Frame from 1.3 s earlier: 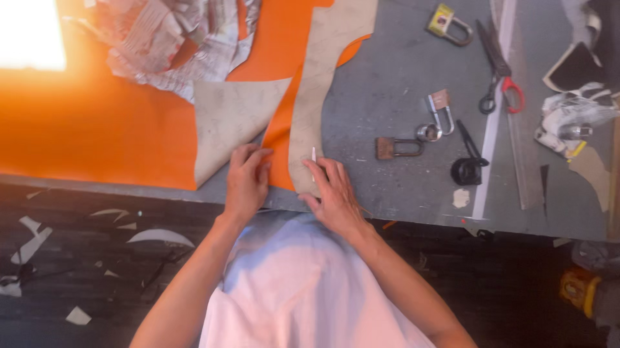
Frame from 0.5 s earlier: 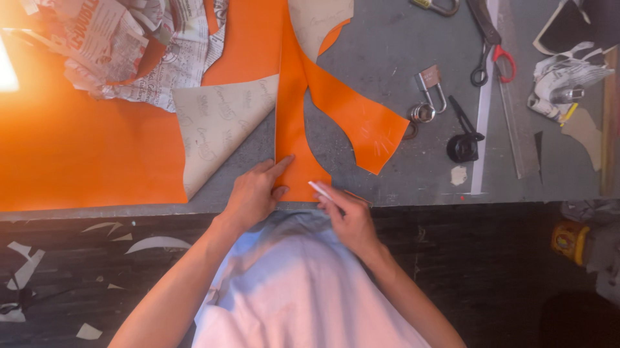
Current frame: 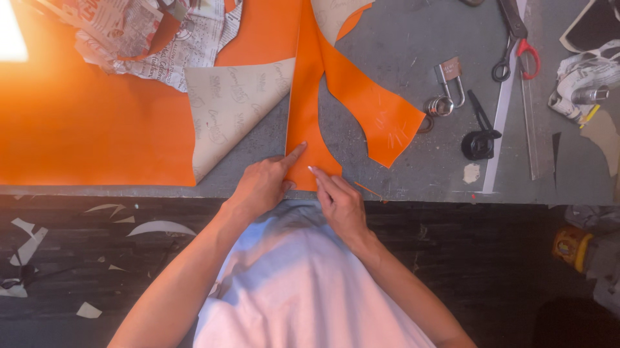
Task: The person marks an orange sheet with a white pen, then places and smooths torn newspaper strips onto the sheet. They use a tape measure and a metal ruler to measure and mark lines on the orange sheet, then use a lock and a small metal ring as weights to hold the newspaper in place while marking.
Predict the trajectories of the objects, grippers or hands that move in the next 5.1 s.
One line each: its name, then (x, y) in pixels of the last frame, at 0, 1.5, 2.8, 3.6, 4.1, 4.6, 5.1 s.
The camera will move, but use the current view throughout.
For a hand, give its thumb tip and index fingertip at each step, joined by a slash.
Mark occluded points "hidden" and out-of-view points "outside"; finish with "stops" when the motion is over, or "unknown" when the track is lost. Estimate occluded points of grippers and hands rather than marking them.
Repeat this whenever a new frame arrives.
white marking pen: (314, 172) (319, 197) (306, 159) (427, 140) (387, 145) (366, 149) (390, 177)
cut orange strips with beige backing: (307, 97) (309, 98) (302, 94) (316, 88) (302, 94) (293, 100) (297, 107)
left hand: (290, 187)/(303, 141) (288, 188)/(302, 143) (287, 186)/(291, 137) (371, 158)/(362, 129) (301, 154)/(306, 128) (314, 167)/(313, 148) (266, 173)/(252, 157)
right hand: (318, 187)/(311, 168) (326, 197)/(320, 187) (312, 164)/(307, 158) (417, 146)/(418, 128) (375, 149)/(374, 134) (371, 162)/(362, 151) (378, 180)/(381, 179)

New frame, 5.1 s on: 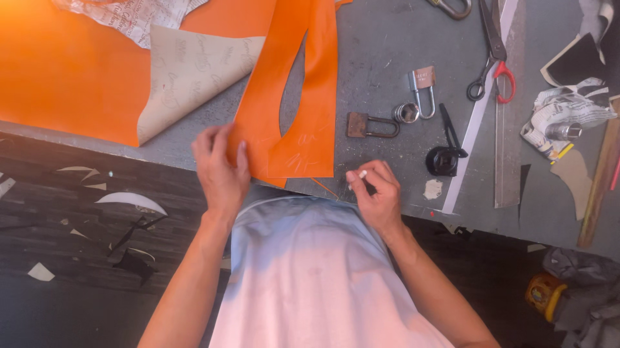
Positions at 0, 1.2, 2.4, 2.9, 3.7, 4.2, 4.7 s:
white marking pen: (363, 174) (322, 166) (319, 162) (321, 170) (366, 146) (312, 168) (307, 182)
cut orange strips with beige backing: (286, 87) (329, 120) (332, 113) (332, 114) (335, 97) stops
left hand: (243, 146)/(232, 126) (293, 181)/(303, 153) (298, 187)/(307, 151) (298, 185)/(308, 150) (298, 182)/(310, 142) stops
right hand: (352, 174)/(354, 175) (315, 174)/(324, 164) (309, 168)/(318, 163) (311, 173)/(323, 169) (402, 117)/(374, 120) (320, 172)/(316, 160) (316, 181)/(314, 172)

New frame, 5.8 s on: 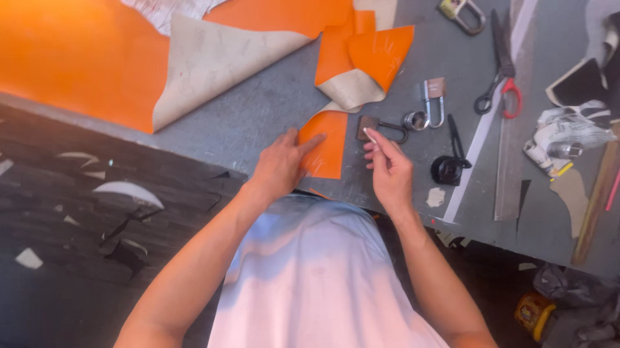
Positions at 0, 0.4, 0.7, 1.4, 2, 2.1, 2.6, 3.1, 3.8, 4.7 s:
white marking pen: (369, 134) (417, 35) (429, 16) (465, 77) stops
cut orange strips with beige backing: (347, 95) (346, 80) (350, 68) (322, 67) (341, 51) (339, 53) (328, 83) (389, 86) (408, 264) outside
large orange sheet: (102, 60) (102, 60) (102, 60) (102, 60) (102, 60) (102, 60) (102, 60) (102, 60) (102, 60) (297, 38)
left hand: (303, 177)/(322, 138) (305, 176)/(319, 134) (315, 168)/(318, 134) (244, 81)/(258, 87) (313, 56)/(321, 83) (313, 56)/(317, 80) (312, 101)/(311, 101) (413, 87)/(409, 72) (306, 113)/(311, 103) (251, 128)/(245, 104)
right hand: (372, 151)/(364, 136) (413, 55)/(411, 44) (386, 43)/(409, 29) (354, 62)/(360, 48) (323, 62)/(321, 56) (323, 64)/(314, 62) (311, 129)/(319, 103) (350, 165)/(431, 134) (429, 291)/(446, 278) (444, 321)/(453, 329)

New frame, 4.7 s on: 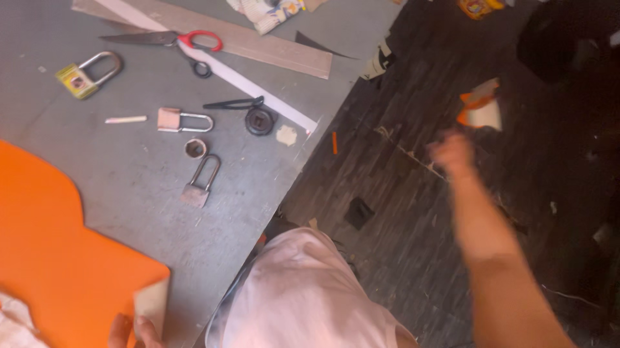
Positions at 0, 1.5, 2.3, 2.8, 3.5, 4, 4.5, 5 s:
large orange sheet: (63, 261) outside stops
dark wavy newspaper strip: hidden outside outside outside outside (4, 282) outside outside
pale curved newspaper strip: hidden outside (10, 294) (45, 259) stops
left hand: (143, 316)/(118, 316) outside outside outside outside outside outside outside
right hand: (428, 144)/(443, 133) (157, 284)/(153, 270) (44, 321)/(50, 305) (7, 263)/outside (15, 202)/(3, 189) (94, 279)/(82, 256) (49, 342)/(32, 319) outside

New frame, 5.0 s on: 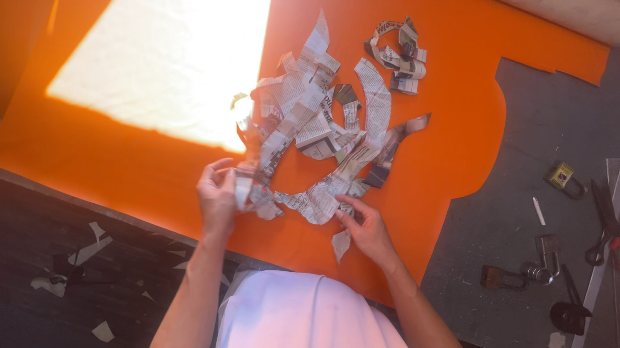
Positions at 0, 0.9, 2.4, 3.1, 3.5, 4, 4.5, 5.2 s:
long tapered newspaper strip with bold headline: (399, 55) (399, 55) hidden (371, 193) (382, 197) (398, 180) (404, 183) (475, 157)
newspaper strip with red lettering: (247, 174) (339, 219) hidden (281, 140) stops
bunch of torn newspaper pieces: (302, 108) (291, 98) (317, 101) (263, 62) stops
left hand: (232, 170)/(232, 160) (304, 153)/(287, 119) (348, 155)/(346, 131) (373, 205)/(377, 205) (383, 196)/(387, 197) (402, 142)/(398, 138) (426, 106)/(422, 92) (453, 185)/(450, 183)
right hand: (338, 213)/(335, 197) (355, 210)/(349, 212) unknown

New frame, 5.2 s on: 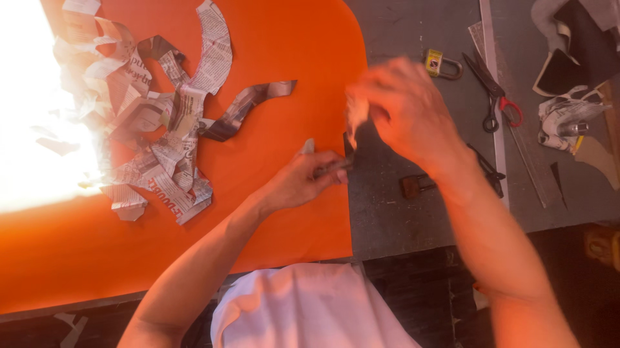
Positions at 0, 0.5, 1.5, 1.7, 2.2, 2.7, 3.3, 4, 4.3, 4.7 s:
long tapered newspaper strip with bold headline: (351, 140) (295, 123) (309, 140) (308, 142) (331, 164) (334, 157) (334, 162) (329, 166) stops
left hand: (343, 174)/(345, 166) (296, 140)/(303, 133) (306, 194)/(307, 183) (311, 190)/(317, 190) (328, 158)/(329, 153) (332, 134)/(331, 121) (330, 130)/(333, 112) (328, 239)/(329, 194) (329, 238)/(329, 193) (324, 221)/(329, 195)
right hand: (372, 112)/(358, 96) (306, 189)/(305, 165) (340, 79)/(349, 66) (343, 150)/(343, 130) (336, 218)/(337, 204) (334, 216)/(345, 188) (329, 227)/(340, 190) (333, 248)/(338, 207) (340, 243)/(340, 230) (334, 247)/(334, 230)

